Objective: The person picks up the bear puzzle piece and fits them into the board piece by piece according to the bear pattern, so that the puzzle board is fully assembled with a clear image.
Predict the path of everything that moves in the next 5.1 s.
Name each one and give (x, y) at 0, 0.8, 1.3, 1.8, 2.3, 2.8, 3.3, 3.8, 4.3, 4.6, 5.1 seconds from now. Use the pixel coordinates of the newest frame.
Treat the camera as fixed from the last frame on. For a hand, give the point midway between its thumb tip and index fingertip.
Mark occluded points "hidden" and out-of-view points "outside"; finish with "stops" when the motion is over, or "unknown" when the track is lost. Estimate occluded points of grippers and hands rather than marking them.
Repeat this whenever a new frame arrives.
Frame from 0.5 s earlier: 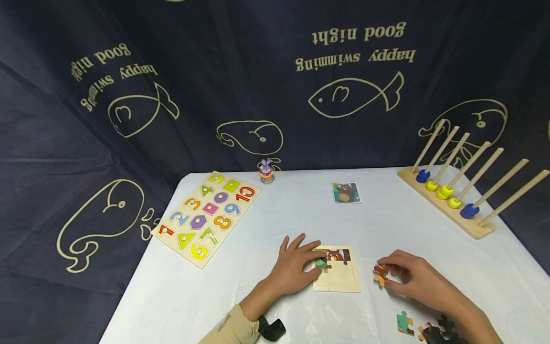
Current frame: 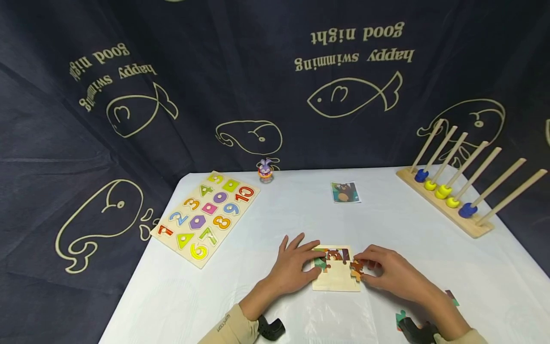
brown and orange bear chest puzzle piece: (357, 270) (337, 267) (332, 265) stops
dark brown and green puzzle piece with tabs: hidden (446, 298) (446, 298) (446, 298) (446, 298) (446, 298) (446, 298) (446, 298) (446, 298) (446, 298) (441, 286)
right hand: (358, 270) (339, 266) (334, 265) (334, 266) (336, 261) (357, 258) (385, 264) (411, 270) (436, 278) (450, 294) (450, 292)

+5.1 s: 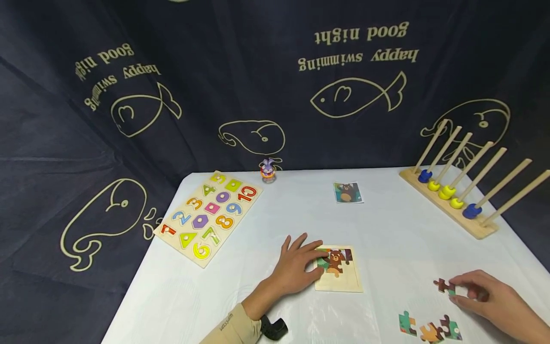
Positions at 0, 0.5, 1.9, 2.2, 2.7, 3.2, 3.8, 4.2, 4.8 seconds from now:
dark brown and green puzzle piece with tabs: (445, 287) (442, 284) (385, 267) (375, 266) (355, 266) (349, 267) stops
right hand: (454, 293) (449, 290) (388, 270) (378, 269) (361, 269) (353, 269) (351, 266) (349, 271) (349, 272)

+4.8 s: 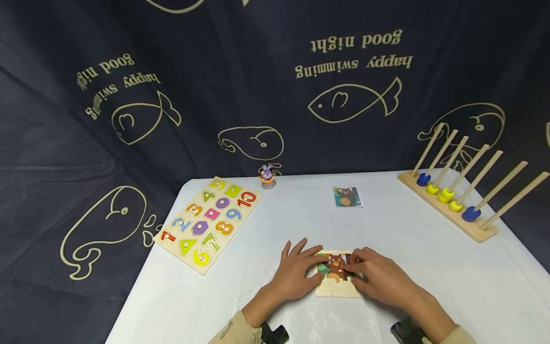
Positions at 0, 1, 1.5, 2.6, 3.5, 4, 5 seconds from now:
teal corner puzzle piece with orange patch: (407, 326) (407, 326) (407, 326) (407, 326) (408, 329) (401, 317) (383, 292)
right hand: (349, 276) (350, 273) (351, 275) (388, 283) (401, 308) (398, 305) (384, 298)

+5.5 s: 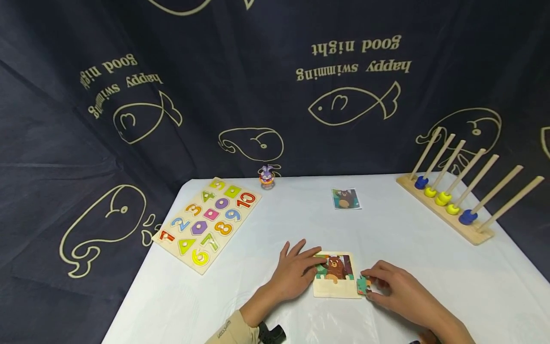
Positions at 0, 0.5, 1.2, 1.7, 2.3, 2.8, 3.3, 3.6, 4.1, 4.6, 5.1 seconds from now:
teal corner puzzle piece with orange patch: (363, 286) (347, 279) (330, 282) (325, 281) stops
right hand: (364, 287) (347, 280) (330, 284) (328, 281) (328, 280) (327, 276) (327, 274) (337, 272) (373, 277) (410, 295) (430, 313)

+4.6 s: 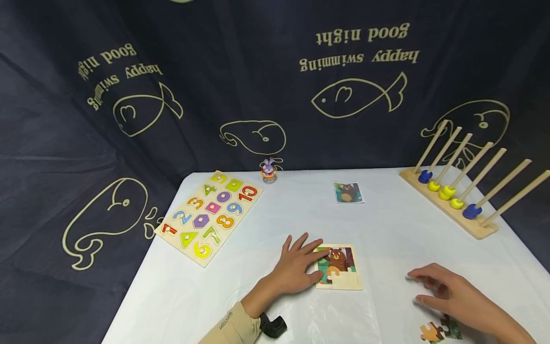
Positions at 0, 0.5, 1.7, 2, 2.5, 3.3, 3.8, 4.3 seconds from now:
orange bear belly puzzle piece: (431, 333) (431, 332) (418, 296) (416, 291) (405, 283) (356, 269) (339, 275) (337, 276)
right hand: (413, 290) (432, 308) (422, 293) (418, 295) (406, 290) (355, 274) (341, 280) (338, 282)

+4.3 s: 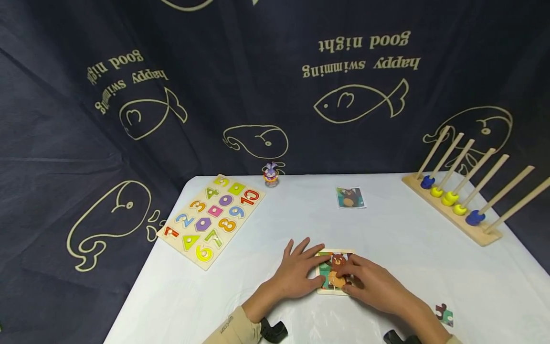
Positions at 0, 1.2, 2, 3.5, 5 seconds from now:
green and brown corner puzzle piece: (444, 314) (444, 314) (444, 314) (444, 314) (429, 291)
right hand: (340, 286) (344, 279) (344, 279) (420, 280) (429, 297)

